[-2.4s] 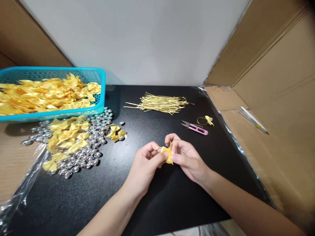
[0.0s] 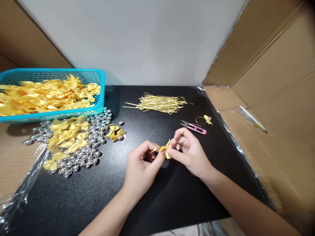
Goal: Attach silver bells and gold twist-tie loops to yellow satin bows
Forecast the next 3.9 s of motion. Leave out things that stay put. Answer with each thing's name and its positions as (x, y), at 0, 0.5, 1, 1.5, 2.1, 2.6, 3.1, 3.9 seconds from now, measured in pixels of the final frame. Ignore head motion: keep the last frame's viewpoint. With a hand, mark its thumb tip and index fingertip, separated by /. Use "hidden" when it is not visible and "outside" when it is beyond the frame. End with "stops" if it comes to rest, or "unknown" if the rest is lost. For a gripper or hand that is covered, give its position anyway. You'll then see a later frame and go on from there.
yellow satin bow with silver bell and gold loop: (165, 149) (165, 152) (165, 150) (165, 150) (165, 150) (166, 154) (162, 149) (161, 141)
left hand: (163, 152)/(160, 158) (166, 151)/(157, 156) (164, 152)/(158, 158) (163, 151)/(160, 160) (165, 152)/(160, 159) (162, 159)/(165, 165) (160, 153)/(159, 161) (166, 139)/(154, 144)
right hand: (169, 152)/(178, 141) (170, 151)/(180, 143) (170, 153)/(179, 143) (168, 151)/(179, 145) (175, 151)/(178, 140) (166, 160)/(173, 148) (164, 160)/(171, 148) (166, 145)/(170, 133)

